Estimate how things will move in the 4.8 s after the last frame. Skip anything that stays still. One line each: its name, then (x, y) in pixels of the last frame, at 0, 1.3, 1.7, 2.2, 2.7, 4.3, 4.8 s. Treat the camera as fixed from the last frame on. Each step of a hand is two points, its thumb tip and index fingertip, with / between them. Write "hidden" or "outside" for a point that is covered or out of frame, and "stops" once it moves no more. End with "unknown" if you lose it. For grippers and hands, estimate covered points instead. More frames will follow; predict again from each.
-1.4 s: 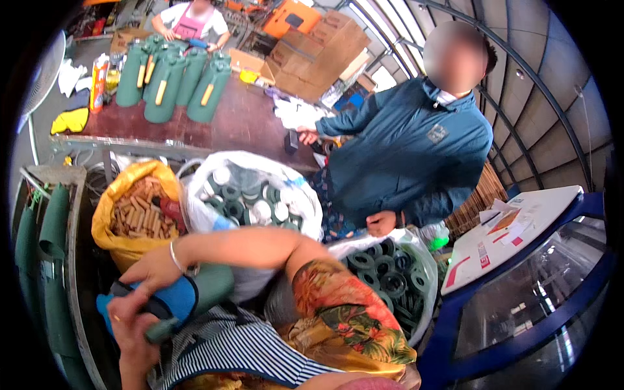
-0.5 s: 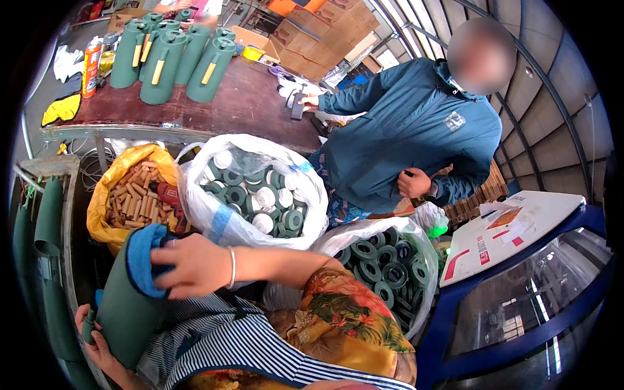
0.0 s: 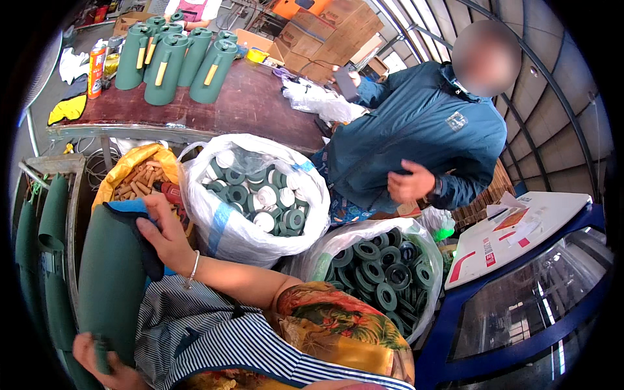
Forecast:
green plastic jug body: (110, 288) (125, 336) (128, 320) (126, 304) (151, 311) (158, 316) (144, 314)
blue cloth with dark edging: (141, 229) (171, 349) (153, 198) (157, 206) (160, 215) stops
left hand: (98, 347)/(83, 334) (122, 384)/(125, 366) (116, 366)/(115, 364) (115, 352)/(110, 340) (136, 333)/(130, 328) (142, 356)/(136, 352) (131, 349)/(122, 344)
right hand: (140, 223)/(138, 208) (130, 316)/(126, 330) (146, 211)/(155, 204) (142, 199)/(140, 185) (150, 309)/(131, 306) (178, 206)/(188, 204) (184, 201)/(187, 206)

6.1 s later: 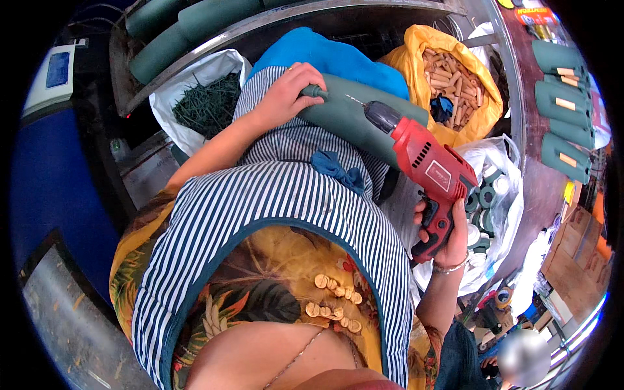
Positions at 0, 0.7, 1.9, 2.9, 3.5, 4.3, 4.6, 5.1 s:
green plastic jug body: (353, 119) (356, 115) (365, 111) (365, 108) (367, 110) (379, 113) (367, 92) (381, 86)
red electric drill: (429, 164) (423, 155) (427, 156) (420, 141) (422, 140) (478, 157) (460, 117) (456, 126)
left hand: (320, 101)/(322, 88) (320, 104)/(323, 90) (325, 111)/(326, 97) (326, 108)/(326, 93) (326, 108)/(327, 94) (330, 97)/(340, 80) (314, 71)/(317, 62) (332, 44)/(328, 53)
right hand: (465, 199)/(432, 188) (462, 184)/(427, 181) (464, 181)/(433, 181) (459, 160)/(430, 163) (458, 158)/(430, 160) (487, 196)/(463, 174) (464, 135)/(451, 119) (442, 106)/(447, 98)

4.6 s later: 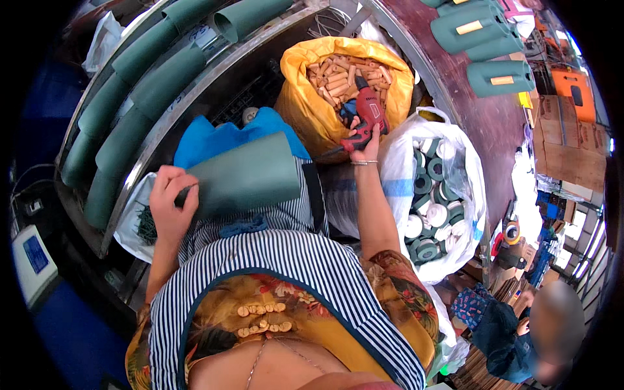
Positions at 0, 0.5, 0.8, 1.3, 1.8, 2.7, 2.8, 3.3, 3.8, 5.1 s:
green plastic jug body: (244, 175) (254, 159) (267, 157) (309, 195) (309, 224) (380, 128) (380, 129) (377, 124) (387, 121) (360, 80)
wooden handle peg: hidden hidden hidden (265, 201) (249, 218) (293, 171) (298, 165) (326, 136) (335, 128) (310, 121)
green and white jug lid: hidden hidden hidden hidden hidden (424, 191) (420, 187) (416, 182) (423, 189) hidden
left hand: (195, 188)/(191, 182) (192, 159)/(194, 167) (197, 156)/(208, 171) (238, 182)/(246, 188) (240, 212)/(247, 202) (341, 147)/(357, 152) (346, 147)/(362, 152) (348, 144)/(362, 148) (345, 136)/(363, 142) (338, 139)/(338, 121)
right hand: (380, 125)/(361, 118) (348, 108)/(350, 98) (346, 86)/(349, 81) (263, 213)/(267, 197) (249, 221)/(256, 211) (392, 200)/(440, 204) (384, 192)/(436, 194) (395, 204)/(416, 198) (407, 213)/(417, 197) (382, 160)/(390, 150)

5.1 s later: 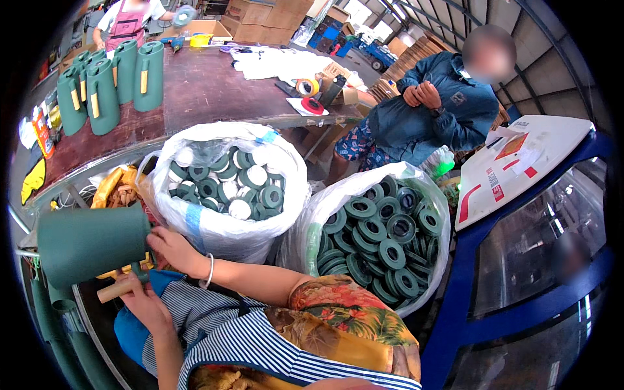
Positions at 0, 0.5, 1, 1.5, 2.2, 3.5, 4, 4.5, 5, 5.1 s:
green plastic jug body: (93, 244) (144, 285) (153, 301) (147, 310) (151, 312) (90, 208) (204, 79) (193, 74) (187, 55) (175, 57)
wooden handle peg: (116, 290) (115, 312) (127, 311) (121, 318) (97, 309) hidden hidden hidden hidden hidden
green plastic base ring: hidden hidden hidden (295, 198) (155, 255) hidden hidden hidden hidden hidden
left hand: (129, 274)/(122, 266) (120, 328)/(109, 316) (131, 335)/(119, 323) (118, 345)/(107, 336) (95, 354)/(91, 340) (122, 237)/(123, 214) outside outside outside outside
right hand: (149, 244)/(149, 230) (364, 206)/(380, 200) (359, 229)/(366, 223) (300, 176)/(294, 181) (188, 281)/(151, 248) (131, 227)/(124, 218) (184, 87)/(193, 76) (149, 108)/(154, 97) (140, 103)/(137, 95) (119, 114)/(115, 108)

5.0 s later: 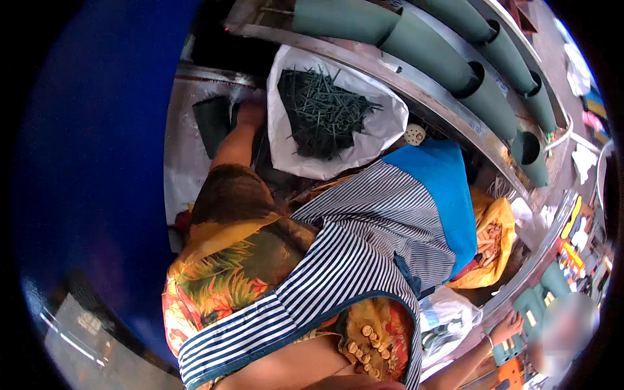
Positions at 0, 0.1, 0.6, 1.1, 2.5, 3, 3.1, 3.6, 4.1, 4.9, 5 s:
blue cloth with dark edging: (472, 263) (472, 263) (472, 263) (472, 263) (472, 263) (472, 263) (472, 263) (472, 263) (472, 263) (515, 288) (513, 299)
green plastic jug body: (249, 115) (248, 136) (251, 123) (352, 123) (414, 71) (493, 111) (490, 112) (487, 113) (518, 145) (511, 139) (511, 139)
green plastic jug body: (489, 105) (489, 105) (489, 105) (489, 105) (477, 105) (545, 202) (544, 208) (539, 210) (523, 217) (533, 282) (531, 288)
left hand: (262, 114)/(257, 108) (259, 134)/(256, 129) (204, 123)/(213, 123) (310, 102)/(322, 102) (377, 51)/(380, 47) (491, 92)/(486, 88) (487, 94)/(481, 89) (488, 101)/(476, 87) (524, 168)/(524, 160) (516, 259)/(530, 256) (511, 267)/(526, 263)
right hand: (512, 310)/(519, 311) (524, 294)/(531, 292) (382, 192)/(382, 161) (353, 164)/(369, 137) (504, 122)/(507, 126) (553, 218)/(556, 218) (545, 220)/(550, 220) (541, 220)/(545, 219) (492, 197)/(497, 192) (502, 276)/(508, 271) (500, 275)/(509, 269)

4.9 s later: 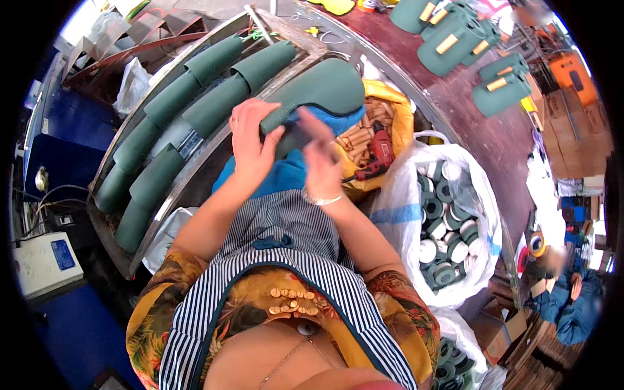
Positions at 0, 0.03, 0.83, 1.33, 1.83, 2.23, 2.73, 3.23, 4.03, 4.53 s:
blue cloth with dark edging: (322, 125) (322, 136) (318, 104) (348, 169) (369, 132) (360, 137) stops
red electric drill: (380, 149) (380, 149) (380, 149) (380, 149) (380, 149) (380, 149) (380, 149) (379, 147) (398, 145) (348, 215)
green plastic jug body: (317, 93) (319, 98) (275, 168) (261, 166) (266, 180) (274, 195) (292, 220) (270, 211) (271, 216) (263, 227)
left hand: (279, 132)/(272, 111) (285, 141)/(277, 118) (221, 165)/(235, 170) (230, 206)/(227, 196) (223, 208)/(220, 202) (230, 206)/(230, 196) (259, 222)/(257, 210) (228, 224)/(224, 212) (236, 221)/(232, 208) (244, 234)/(234, 224)
right hand: (316, 144)/(314, 131) (296, 157)/(292, 141) (349, 109)/(313, 98) (361, 126)/(356, 116) (341, 133)/(345, 121) (355, 124)/(354, 112) (283, 223)/(276, 208) (373, 151)/(372, 153) (403, 169)/(396, 164) (379, 232)/(362, 233)

